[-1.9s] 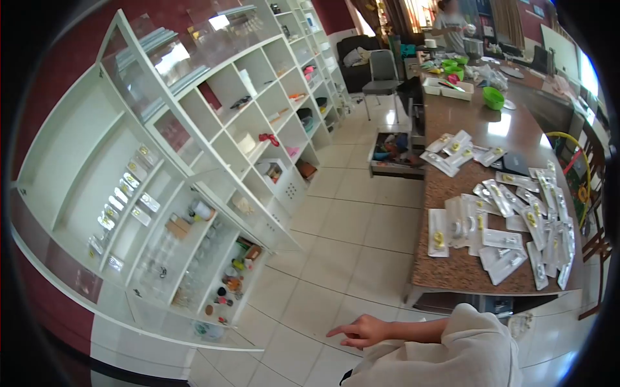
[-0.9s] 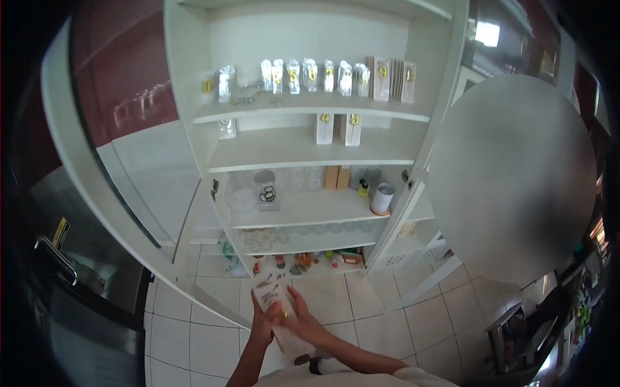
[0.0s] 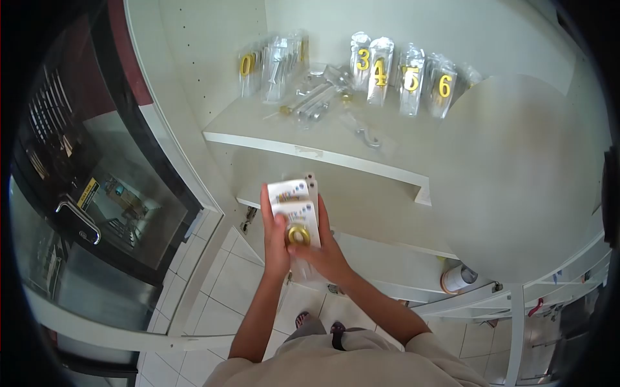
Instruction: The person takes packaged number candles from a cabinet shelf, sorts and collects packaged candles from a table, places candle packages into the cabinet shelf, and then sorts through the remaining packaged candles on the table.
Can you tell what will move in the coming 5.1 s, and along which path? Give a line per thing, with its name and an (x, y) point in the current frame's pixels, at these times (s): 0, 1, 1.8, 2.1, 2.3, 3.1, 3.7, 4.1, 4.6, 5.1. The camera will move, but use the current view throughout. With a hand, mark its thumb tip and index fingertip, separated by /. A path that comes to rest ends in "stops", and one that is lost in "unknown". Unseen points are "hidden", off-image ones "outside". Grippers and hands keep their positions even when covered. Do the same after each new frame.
stack of packaged number candles: (297, 224) (290, 173) (275, 160) (270, 158) (271, 158) (275, 154) (269, 152) (269, 151) (275, 148) (282, 136)
left hand: (279, 212)/(268, 188) (279, 141)/(282, 136) (274, 169)/(254, 143) (272, 168)/(254, 146) (272, 168)/(254, 148) (288, 156)/(262, 141) (283, 157)/(256, 142) (284, 157)/(257, 142) (283, 156)/(257, 142) (291, 151)/(261, 133)
right hand: (293, 248)/(316, 197) (280, 153)/(292, 140) (272, 141)/(275, 130) (301, 135)/(301, 126) (307, 135)/(306, 126) (321, 120)/(308, 114) (324, 113)/(306, 111) unknown

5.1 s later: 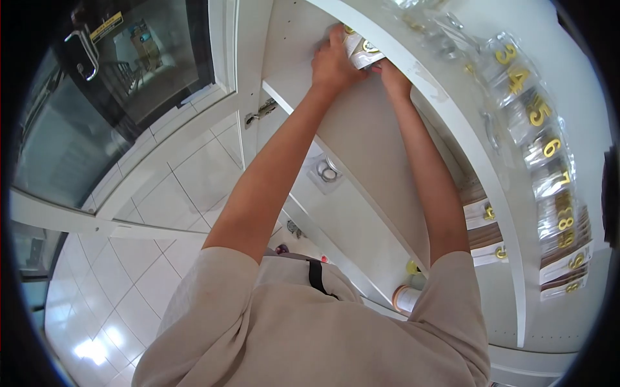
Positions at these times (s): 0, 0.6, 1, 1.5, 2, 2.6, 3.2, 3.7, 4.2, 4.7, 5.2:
stack of packaged number candles: (361, 49) (366, 47) (364, 41) (335, 67) (198, 175) (192, 191) (197, 188) (196, 190) (191, 193) (193, 196) (253, 179)
silver 0 candle package: hidden hidden hidden hidden (365, 45) (363, 39) (359, 38) (345, 41) (356, 36) (348, 35) (337, 32)
left hand: (360, 71)/(340, 31) (361, 69)/(345, 32) (351, 60)/(337, 29) (300, 106)/(290, 58) (214, 228)/(205, 203) (211, 238)/(205, 216) (214, 236)/(206, 216) (213, 239)/(208, 222) (208, 240)/(202, 222) (211, 240)/(206, 225) (275, 221)/(237, 172)
right hand: (384, 55)/(389, 47) (386, 50)/(388, 42) (389, 45)/(390, 34) (394, 43)/(395, 35) (375, 48)/(380, 45) (387, 50)/(390, 46) (376, 35)/(363, 30) (345, 67)/(337, 54) (356, 60)/(346, 51) (350, 63)/(339, 49) (261, 174)/(275, 103)

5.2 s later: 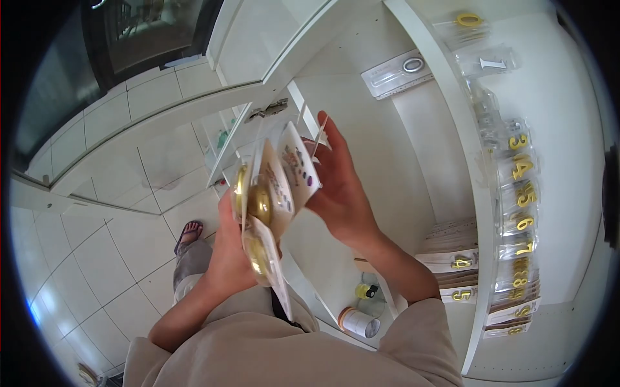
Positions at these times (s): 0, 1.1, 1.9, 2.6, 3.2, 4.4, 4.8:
stack of packaged number candles: (272, 198) (251, 173) (203, 168) (198, 174) (199, 173) (201, 169) (217, 171)
silver 0 candle package: hidden (297, 169) (397, 82) (396, 70) stops
left hand: (279, 246)/(249, 183) (282, 235)/(273, 188) (247, 236)/(238, 178) (242, 241)/(233, 181) (245, 240)/(233, 182) (245, 235)/(233, 178) unknown
right hand: (294, 201)/(322, 120) (302, 191)/(293, 146) (426, 84)/(428, 81) (413, 75)/(425, 69) stops

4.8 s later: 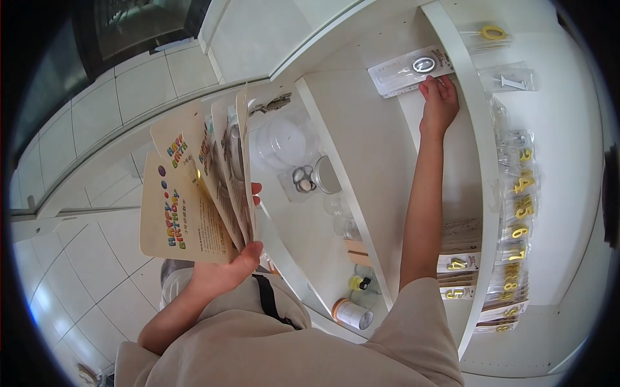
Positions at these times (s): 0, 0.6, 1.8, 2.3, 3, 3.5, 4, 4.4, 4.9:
stack of packaged number candles: (219, 179) (243, 180) hidden hidden hidden (216, 182) (271, 177) (244, 170) (210, 171)
silver 0 candle package: hidden hidden hidden hidden hidden hidden (305, 172) (318, 176) (411, 84)
right hand: (430, 80)/(437, 75) (382, 135)/(380, 97) (424, 84)/(430, 81) (422, 78)/(429, 75) (424, 81)/(435, 78) (425, 81)/(444, 81) (299, 215)/(319, 130) (336, 187)/(344, 141) (430, 97)/(433, 92)

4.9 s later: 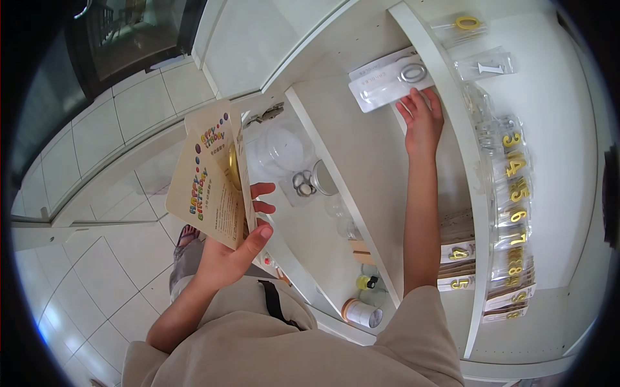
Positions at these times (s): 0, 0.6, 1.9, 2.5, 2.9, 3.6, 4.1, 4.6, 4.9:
stack of packaged number candles: (213, 177) (210, 181) (274, 173) (226, 162) (224, 164) (241, 164) hidden hidden hidden
silver 0 candle package: (391, 83) (386, 72) (384, 68) hidden hidden hidden hidden hidden hidden
gold 0 candle package: hidden hidden (303, 171) (387, 73) (384, 69) (381, 65) (381, 65) hidden hidden
gold 0 candle package: hidden hidden hidden hidden hidden hidden (350, 126) (382, 70) (381, 70)
left hand: (268, 230)/(255, 183) (266, 234)/(253, 187) (294, 229)/(276, 175) (262, 207)/(254, 171) (262, 210)/(251, 171) (278, 217)/(255, 167) (298, 222)/(244, 152) (285, 223)/(233, 157) (283, 223)/(234, 158)
right hand: (413, 93)/(416, 88) (401, 81)/(410, 80) (307, 191)/(308, 145) (405, 80)/(411, 76) (400, 75)/(411, 74) (383, 103)/(393, 95) (363, 143)/(368, 126) (394, 80)/(403, 78) (392, 80)/(405, 77)

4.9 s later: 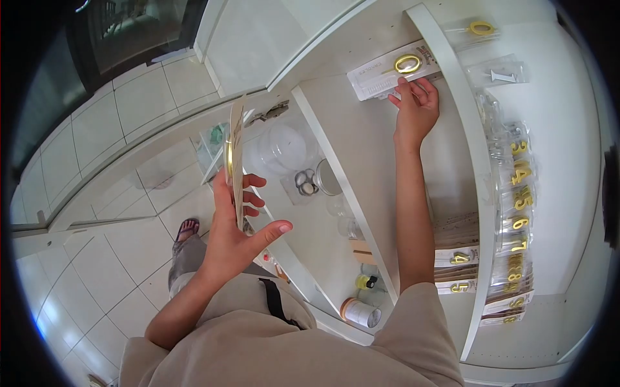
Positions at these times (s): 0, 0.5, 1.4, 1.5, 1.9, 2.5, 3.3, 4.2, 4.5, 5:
gold 0 candle package: (235, 163) (242, 165) (395, 90) (399, 81) (391, 69) stops
left hand: (289, 229)/(238, 160) (292, 231)/(245, 164) (293, 216)/(266, 149) (292, 219)/(264, 154) (283, 223)/(258, 162) (285, 227)/(264, 169) (258, 233)/(239, 183) (229, 328)/(247, 311) (181, 351)/(194, 339) outside
right hand: (402, 82)/(415, 79) (410, 88)/(426, 85) (409, 106)/(409, 102) (416, 95)/(416, 92) (407, 83)/(410, 79) (405, 84)/(415, 80) (402, 132)/(402, 124) (291, 378)/(291, 378) outside outside

